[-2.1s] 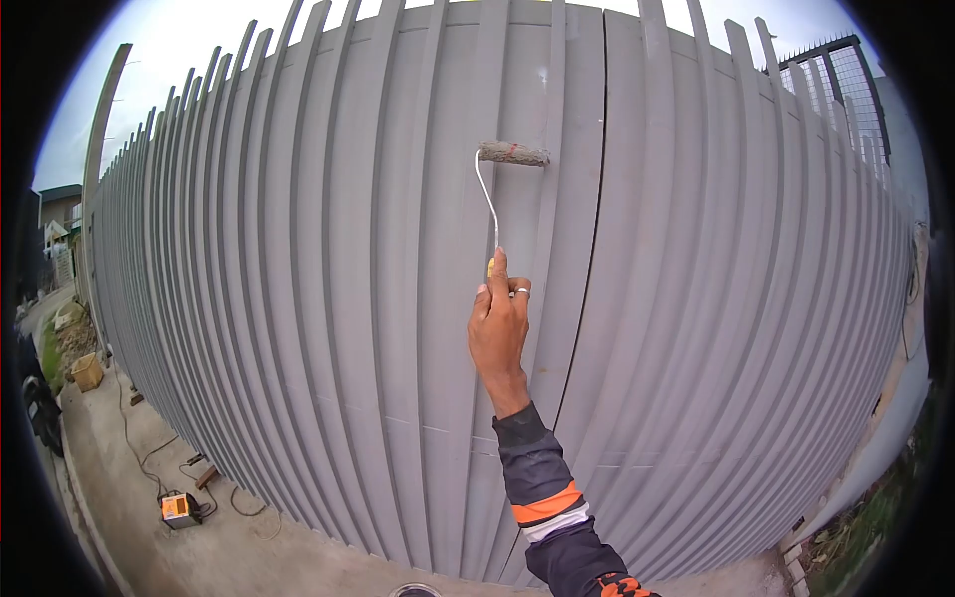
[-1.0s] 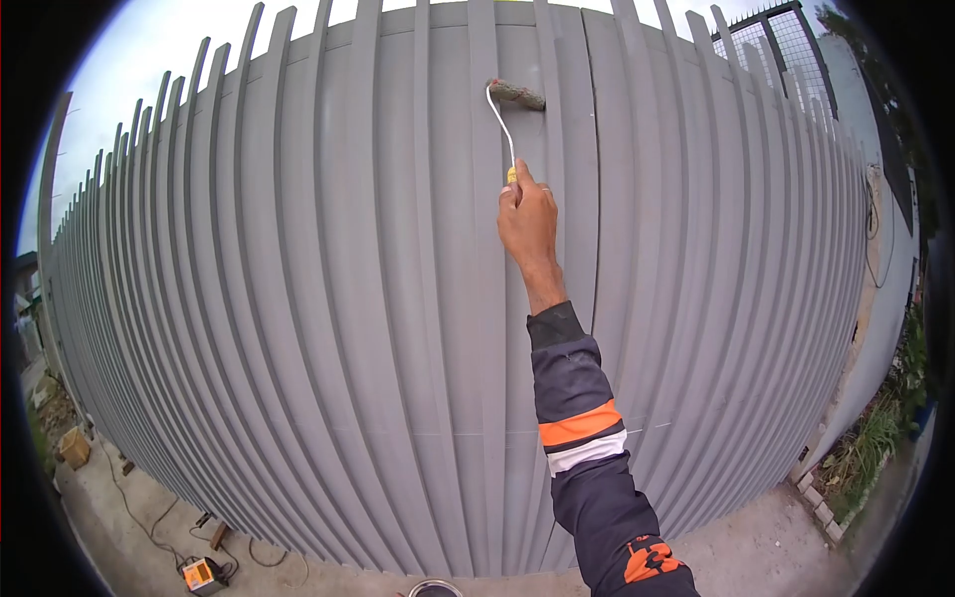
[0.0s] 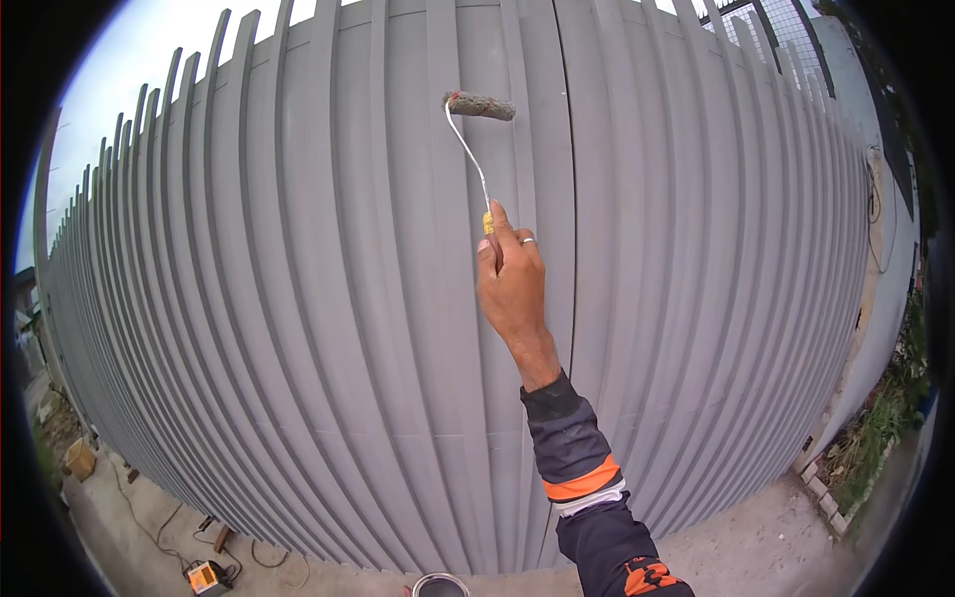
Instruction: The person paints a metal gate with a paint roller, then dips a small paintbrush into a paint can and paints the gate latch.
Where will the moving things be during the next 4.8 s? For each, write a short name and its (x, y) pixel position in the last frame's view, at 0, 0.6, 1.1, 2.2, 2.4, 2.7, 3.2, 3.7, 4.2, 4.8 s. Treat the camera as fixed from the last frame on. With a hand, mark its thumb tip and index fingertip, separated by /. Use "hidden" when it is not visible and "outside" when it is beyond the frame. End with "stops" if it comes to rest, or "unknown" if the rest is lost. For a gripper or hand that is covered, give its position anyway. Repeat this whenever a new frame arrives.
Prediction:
small paint roller: (480, 173) (470, 104) (465, 39) (586, 170) (582, 135) (562, 148) (566, 117) (572, 144) (659, 237) (690, 158)
open can of gray paint: (440, 587) (435, 592) (438, 586) (477, 584) (474, 582) (465, 583) (459, 580) (470, 577) (487, 568) hidden
left hand: (414, 587)/(447, 586) (406, 591)/(440, 589) (410, 589)/(437, 583) (423, 579)/(453, 574) (416, 577)/(446, 572) (409, 576)/(440, 572) (411, 573)/(443, 569) (418, 572)/(451, 569) (434, 568)/(469, 563) (475, 487)/(517, 480)
right hand: (489, 243)/(498, 206) (475, 160)/(483, 134) (470, 84)/(478, 63) (582, 210)/(582, 180) (568, 173)/(573, 153) (546, 178)/(554, 158) (559, 163)/(562, 139) (569, 191)/(568, 164) (660, 297)/(655, 266) (696, 208)/(686, 183)

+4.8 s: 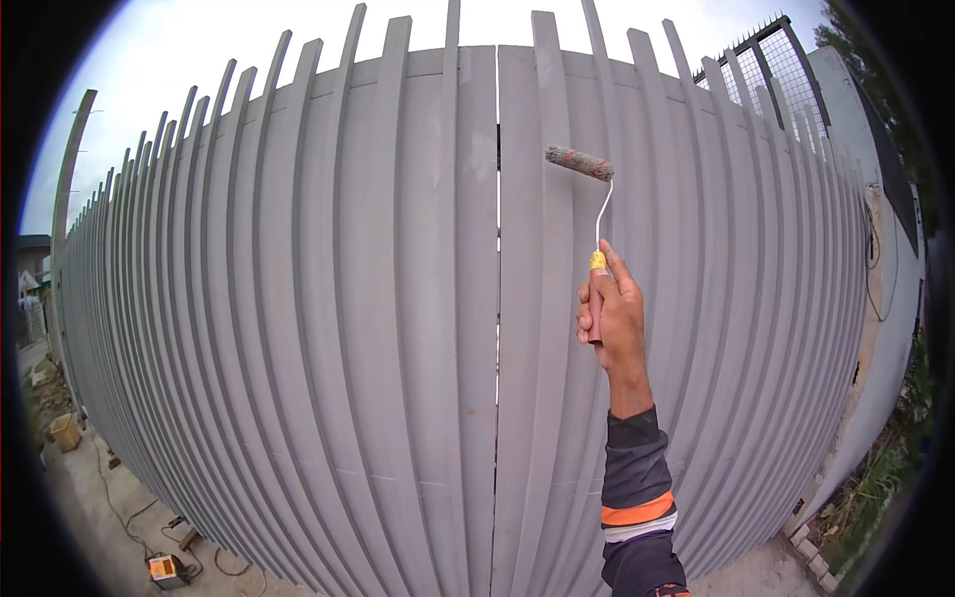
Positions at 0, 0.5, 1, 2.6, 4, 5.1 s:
small paint roller: (600, 219) (589, 87) (588, 86) outside hidden hidden
open can of gray paint: hidden hidden hidden outside (810, 590) (866, 535)
left hand: (379, 522)/(422, 525) (417, 395)/(463, 398) (426, 389)/(471, 392) outside (799, 569)/(817, 555) (861, 530)/(864, 524)
right hand: (600, 274)/(601, 246) (590, 110)/(592, 98) (591, 109)/(591, 95) unknown

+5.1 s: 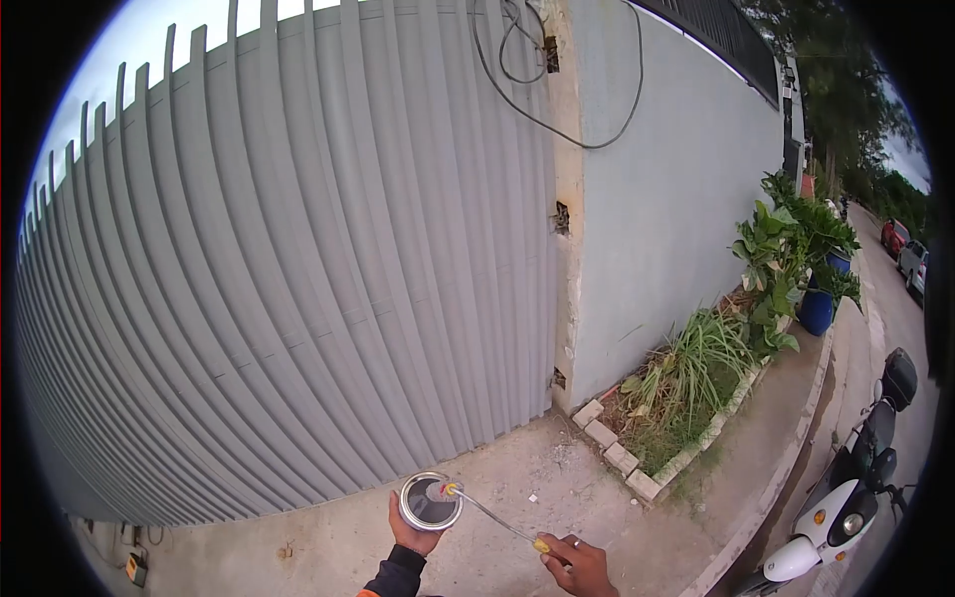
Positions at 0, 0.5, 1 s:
small paint roller: (503, 522) (550, 518) (508, 514)
open can of gray paint: (430, 503) (460, 500) (422, 511)
left hand: (391, 491)/(427, 480) (416, 493)/(453, 479) (379, 514)/(409, 497)
right hand: (550, 555)/(546, 534) (593, 554)/(593, 535) (561, 552)/(555, 533)

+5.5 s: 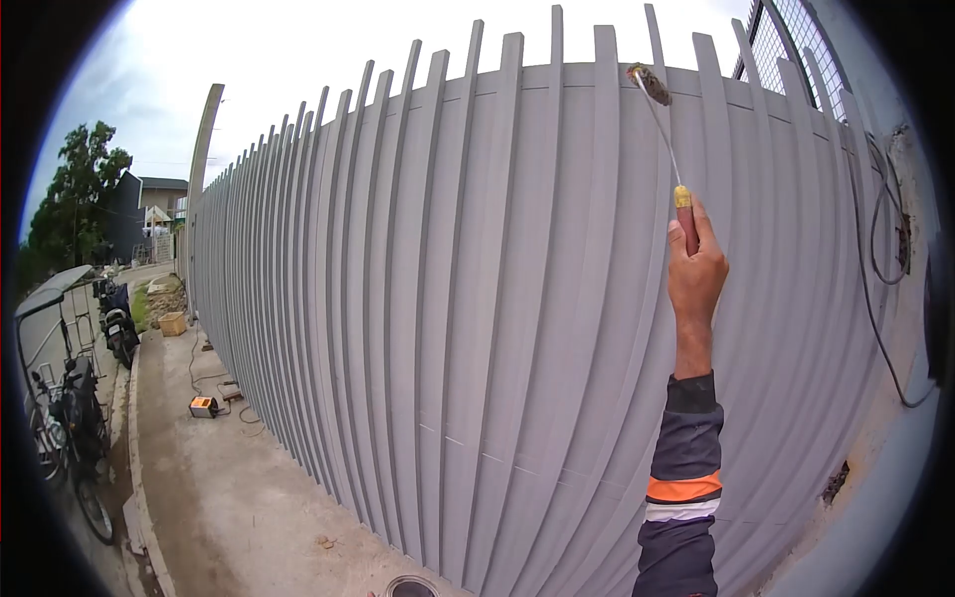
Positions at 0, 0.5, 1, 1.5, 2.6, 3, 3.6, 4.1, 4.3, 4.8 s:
small paint roller: (670, 152) (620, 386) (522, 563) outside (297, 557) (262, 529) (231, 532) (199, 454) (170, 402) (177, 418)
open can of gray paint: (412, 588) outside outside outside outside (144, 508) (130, 432) (129, 392) (121, 379) (133, 356)
left hand: (367, 595)/(399, 592) outside outside outside outside (125, 502)/(143, 501) (118, 426)/(131, 427) (128, 390)/(135, 392) (120, 377)/(128, 381) (132, 353)/(138, 357)
right hand: (671, 220)/(690, 196) (615, 452)/(605, 435) outside outside outside (262, 541)/(264, 550) (225, 533)/(224, 539) (193, 456)/(190, 463) (169, 406)/(171, 415) (168, 418)/(168, 428)

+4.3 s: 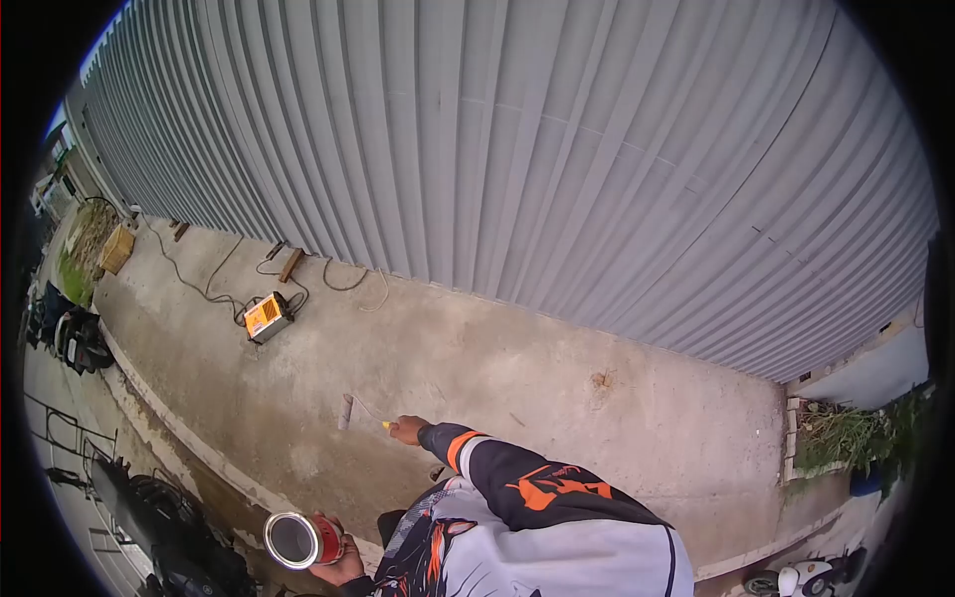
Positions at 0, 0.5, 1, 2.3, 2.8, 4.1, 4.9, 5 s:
small paint roller: (370, 415) (400, 422) (457, 493) hidden (215, 331) (108, 269) (84, 243) (86, 236)
open can of gray paint: (301, 540) (196, 430) (243, 397) (169, 426) (135, 371) (99, 284) (85, 241) (86, 234)
left hand: (300, 544)/(306, 518) (187, 429)/(205, 419) (223, 394)/(251, 389) (155, 434)/(168, 414) (120, 384)/(130, 365) (92, 291)/(98, 283) (83, 244)/(86, 237) (84, 237)/(87, 230)
right hand: (390, 427)/(402, 435) (392, 440)/(400, 452) (445, 511)/(435, 516) (312, 416)/(313, 405) (220, 348)/(224, 359) (112, 265)/(115, 272) (93, 234)/(94, 239) (95, 228)/(95, 234)

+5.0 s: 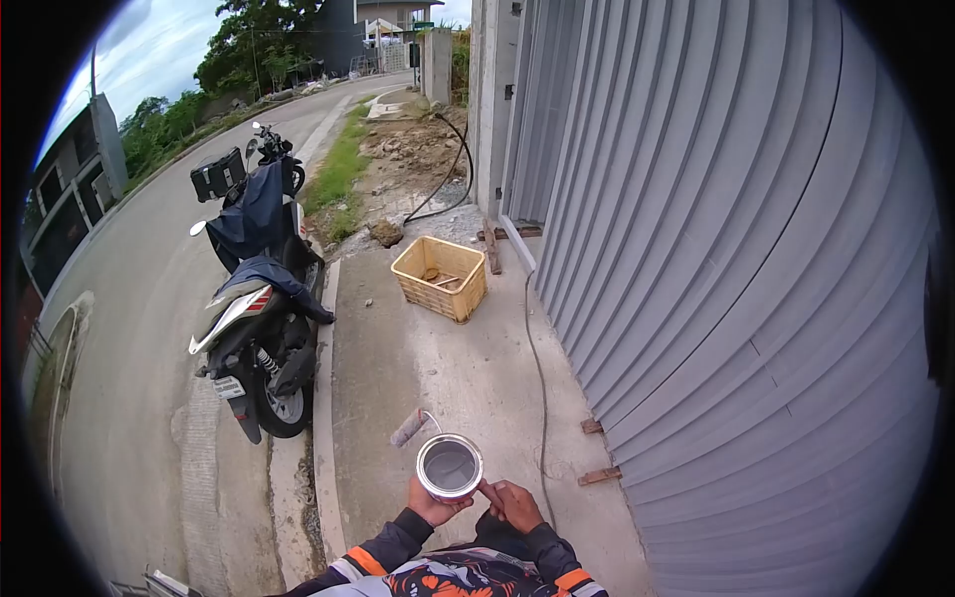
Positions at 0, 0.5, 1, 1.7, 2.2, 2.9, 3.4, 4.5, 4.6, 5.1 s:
small paint roller: (433, 424) (444, 261) (455, 185) (483, 157) (501, 140) (583, 146) (641, 150) (752, 217) (770, 229) (835, 298)
open can of gray paint: (449, 467) (454, 273) (458, 189) (484, 160) (499, 143) (574, 147) (635, 151) (751, 215) (769, 227) (832, 295)
left hand: (431, 459)/(463, 458) (437, 267)/(460, 269) (449, 186)/(462, 187) (475, 155)/(486, 158) (494, 139)/(503, 143) (576, 143)/(583, 148) (637, 148)/(640, 154) (752, 212)/(753, 219) (770, 223)/(771, 231) (836, 294)/(835, 300)
right hand: (500, 484)/(489, 498) (510, 284)/(501, 304) (553, 295)/(550, 304) (526, 195)/(526, 202) (549, 185)/(548, 188) (563, 222)/(564, 225) (616, 202)/(614, 205) (731, 257)/(728, 260) (763, 268)/(761, 272) (760, 305)/(757, 307)

